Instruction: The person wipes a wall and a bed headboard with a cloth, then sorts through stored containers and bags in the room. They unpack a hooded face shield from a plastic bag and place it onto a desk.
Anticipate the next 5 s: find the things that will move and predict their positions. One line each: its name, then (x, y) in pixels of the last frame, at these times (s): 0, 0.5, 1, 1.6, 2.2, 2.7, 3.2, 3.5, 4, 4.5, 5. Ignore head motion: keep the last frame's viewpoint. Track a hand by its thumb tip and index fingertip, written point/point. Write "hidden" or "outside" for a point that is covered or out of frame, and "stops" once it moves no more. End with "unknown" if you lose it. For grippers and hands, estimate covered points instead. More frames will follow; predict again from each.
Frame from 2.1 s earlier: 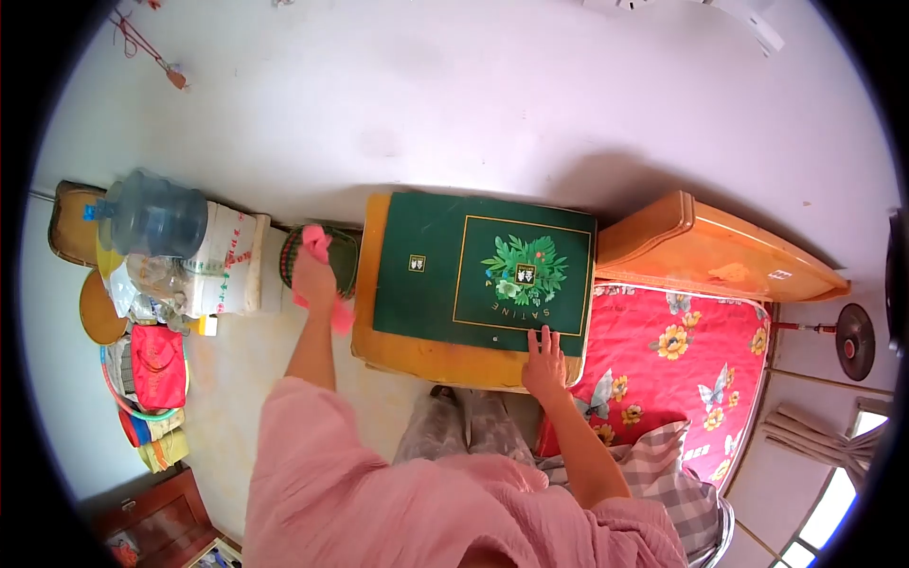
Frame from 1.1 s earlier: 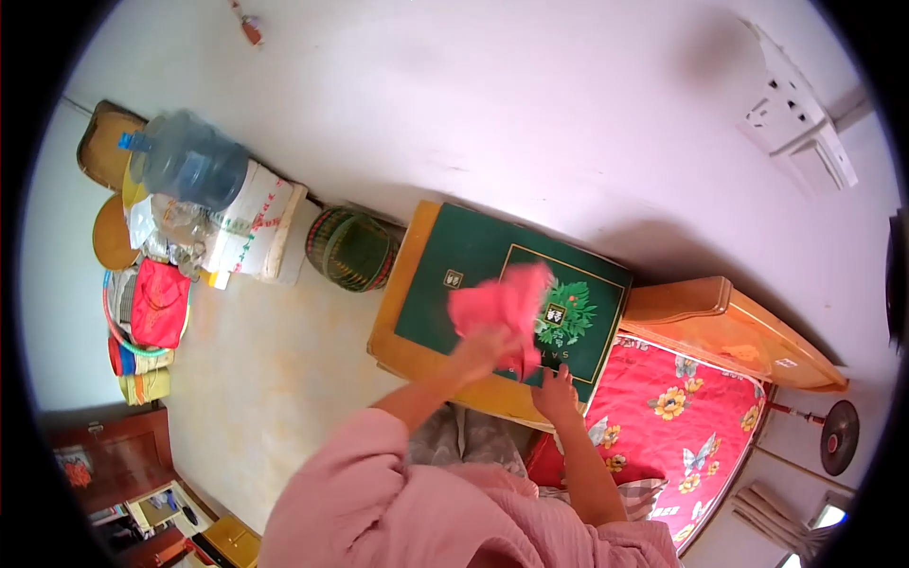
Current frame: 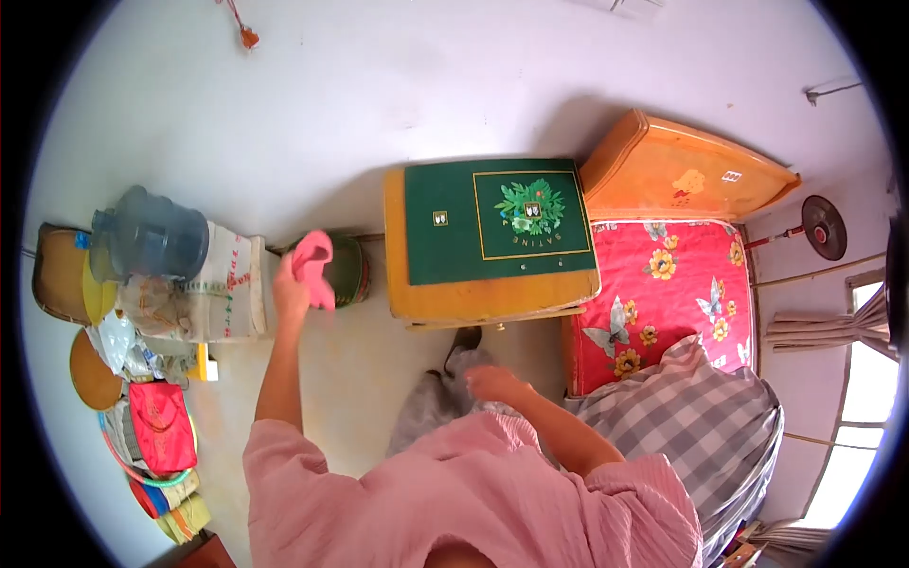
pink cloth: (314, 267) (401, 294) (440, 323) (351, 469) (268, 540) (222, 521) (193, 488) (168, 468) (117, 398) (133, 415) (133, 432)
left hand: (300, 271)/(299, 254) (403, 313)/(401, 311) (420, 321)/(420, 311) (312, 466)/(307, 446) (201, 503)/(225, 506) (201, 508)/(199, 493) (178, 488)/(179, 487) (158, 481)/(160, 480) (119, 416)/(115, 408) (134, 422)/(129, 415) (133, 437)/(132, 432)
right hand: (472, 387)/(471, 382) (496, 345)/(496, 344) (495, 379)/(498, 375) (408, 479)/(399, 452) (293, 553)/(290, 538) (207, 510)/(209, 500) (191, 460)/(194, 458) (161, 433)/(165, 431) (111, 379)/(113, 375) (110, 357)/(113, 361) (103, 301)/(106, 302)

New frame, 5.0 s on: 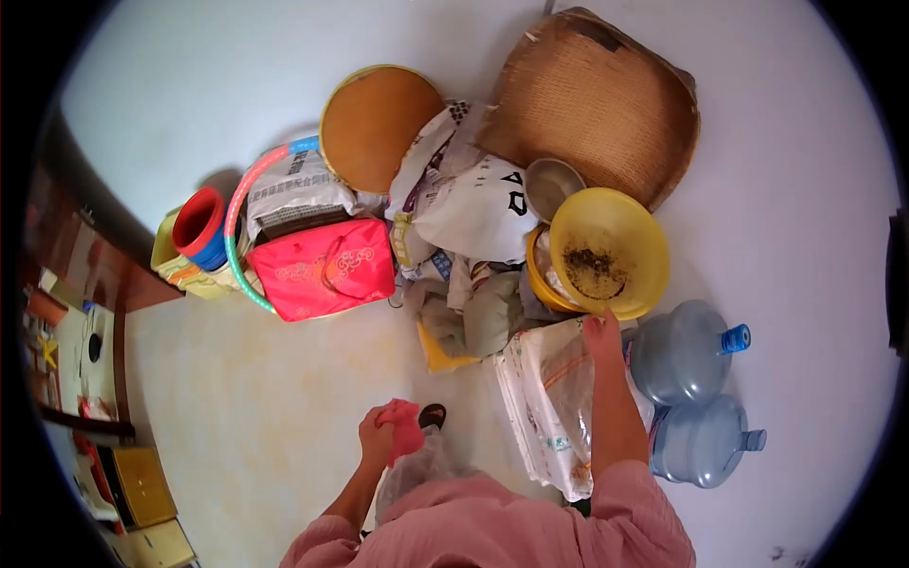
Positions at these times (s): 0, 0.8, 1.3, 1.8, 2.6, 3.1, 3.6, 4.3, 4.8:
pink cloth: (402, 426) (539, 482) outside outside outside outside (622, 510) (606, 434) hidden
yellow plastic basin: (609, 253) (581, 394) (654, 567) outside outside outside stops
left hand: (388, 424)/(391, 410) (483, 421)/(490, 411) outside/(562, 565) outside outside outside unknown
right hand: (605, 308)/(600, 309) (580, 464)/(576, 455) outside outside outside outside (603, 484)/(637, 468) (607, 395)/(613, 399) (551, 337)/(554, 331)

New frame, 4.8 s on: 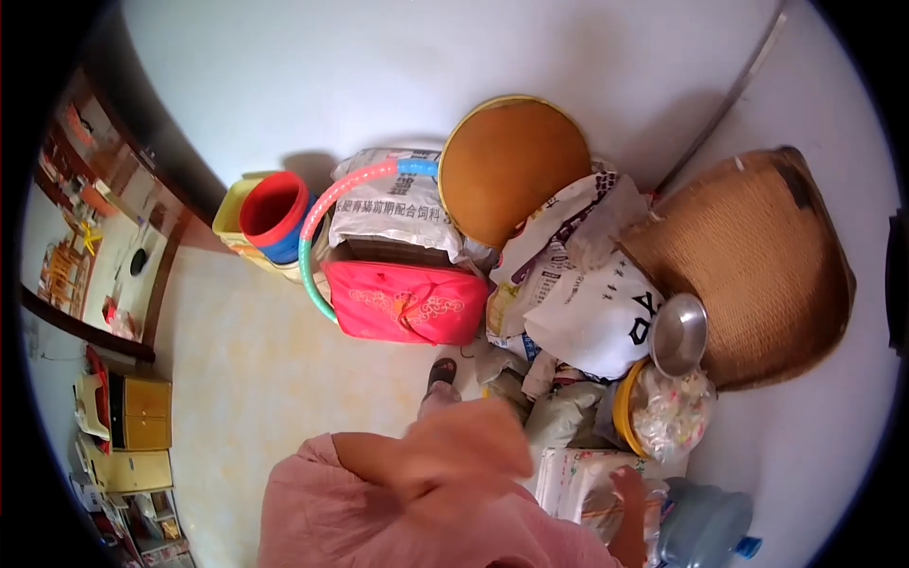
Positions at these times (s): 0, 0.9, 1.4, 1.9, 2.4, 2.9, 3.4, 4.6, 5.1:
round wooden board with gold rim: (513, 168) (513, 166) (521, 165) (485, 55) (404, 101) (398, 99) stops
left hand: (501, 474)/(522, 467) (455, 156)/(452, 158) (485, 118)/(478, 120) outside (378, 34)/(375, 36) (370, 39)/(374, 22) (374, 42)/(373, 26) (542, 192)/(531, 174) (545, 181)/(540, 176)
right hand: (611, 479)/(615, 472) (509, 357)/(513, 349) (477, 361)/(485, 358) (484, 329)/(489, 325) (478, 331)/(483, 329) (468, 317)/(473, 315) (466, 325)/(468, 328) (514, 291)/(515, 291) (526, 306)/(527, 305)

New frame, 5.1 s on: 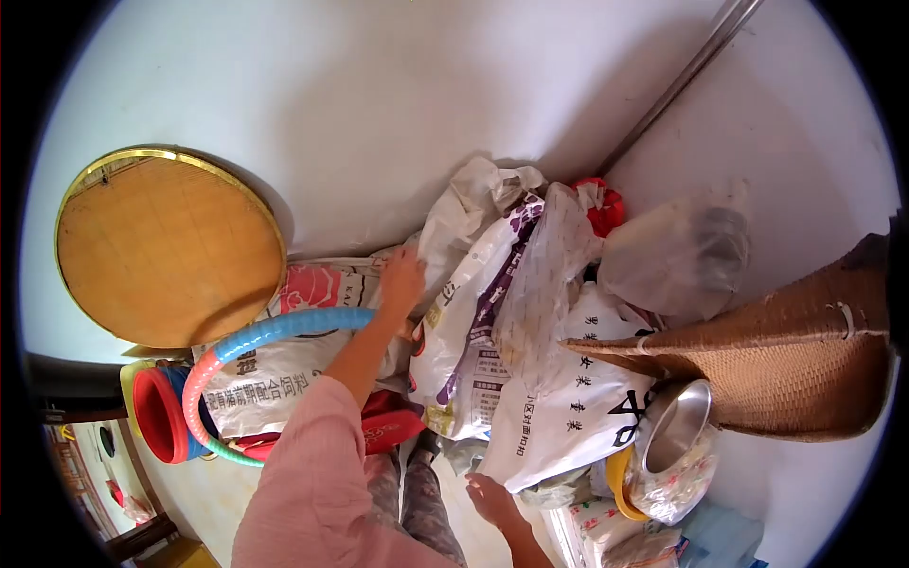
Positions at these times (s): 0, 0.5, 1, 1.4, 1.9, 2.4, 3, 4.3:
white woven sack with blue print: (462, 224) (458, 243) (455, 240) (455, 231) (469, 211) (429, 268) (432, 287) (419, 259)
left hand: (425, 265)/(416, 257) (475, 275)/(477, 270) (485, 256)/(489, 248) (472, 237)/(475, 230) (443, 214)/(435, 221) (360, 341)/(359, 346) (329, 373)/(333, 361) (391, 365)/(386, 354)
right hand: (469, 489)/(469, 477) (465, 485)/(465, 474) (466, 482)/(466, 473) (464, 483)/(465, 473) (493, 482)/(492, 475) (498, 416)/(494, 407) (493, 357)/(494, 340) (453, 355)/(490, 303)

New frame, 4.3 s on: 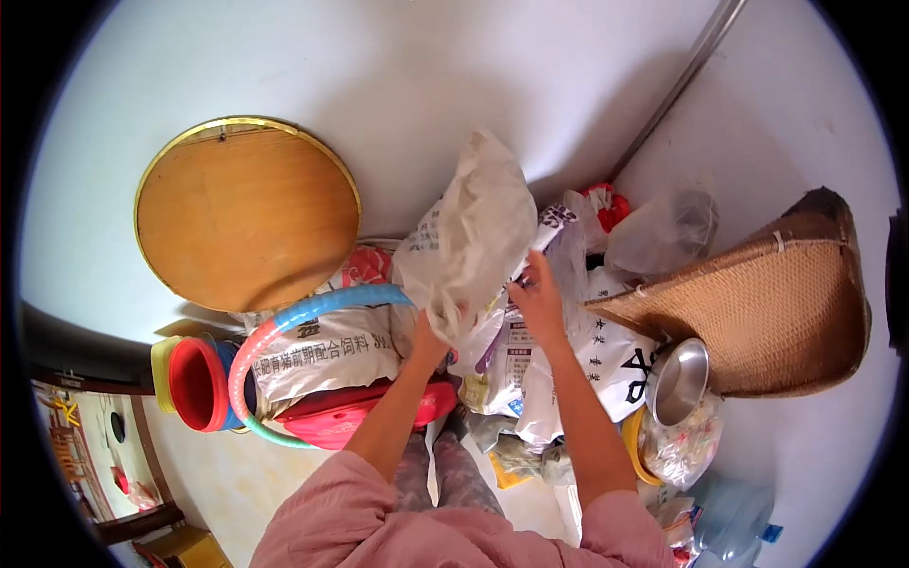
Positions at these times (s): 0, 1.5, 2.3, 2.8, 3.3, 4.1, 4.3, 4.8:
white woven sack with blue print: (469, 241) (435, 270) (465, 352) hidden hidden outside outside outside
left hand: (456, 308)/(452, 301) (433, 308)/(466, 317) (385, 335)/(446, 302) outside outside outside outside outside
right hand: (509, 288)/(534, 254) (481, 244)/(478, 236) outside/(567, 550) unknown

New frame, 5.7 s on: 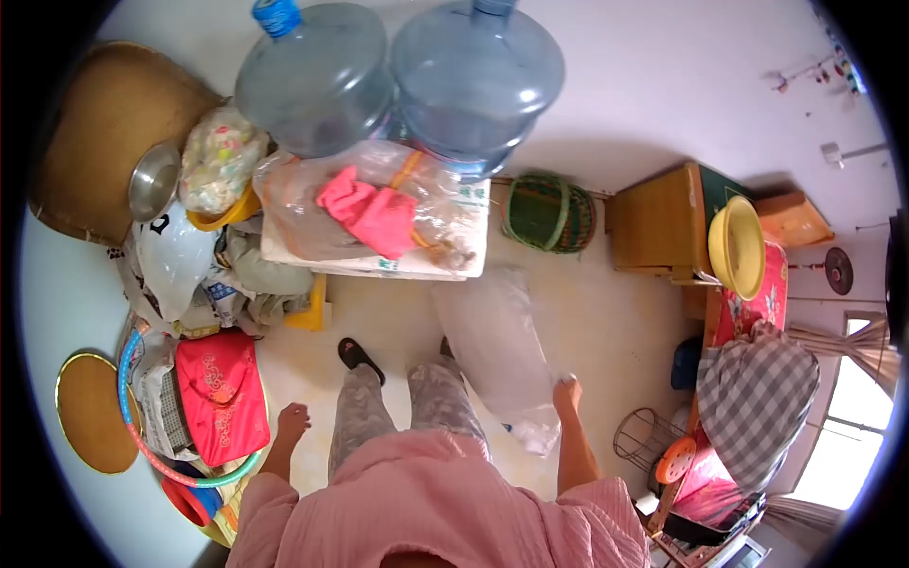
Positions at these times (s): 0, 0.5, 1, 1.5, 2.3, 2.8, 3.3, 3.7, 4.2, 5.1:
white woven sack with blue print: (500, 352) (545, 354) (552, 280) (517, 270) (483, 245) (483, 245) (483, 245) (483, 245) (483, 245) hidden
stainless steel bowl: (153, 180) (153, 180) (153, 180) (153, 180) (153, 180) (153, 180) (153, 180) (146, 187) (112, 281) (254, 517)
left hand: (304, 409)/(307, 409) (370, 409)/(372, 408) (368, 416)/(371, 417) (370, 427)/(372, 424) (295, 447)/(304, 444) (226, 416)/(231, 419) (139, 246)/(146, 251) (150, 216)/(148, 225) (118, 318)/(119, 323) (274, 551)/(282, 554)
right hand: (561, 381)/(563, 382) (621, 363)/(621, 364) (599, 343)/(597, 341) (564, 275)/(552, 251) (324, 363)/(320, 361) (236, 364)/(234, 364) (198, 254)/(202, 253) (230, 290)/(233, 291) (154, 298)/(163, 287) (250, 473)/(255, 466)

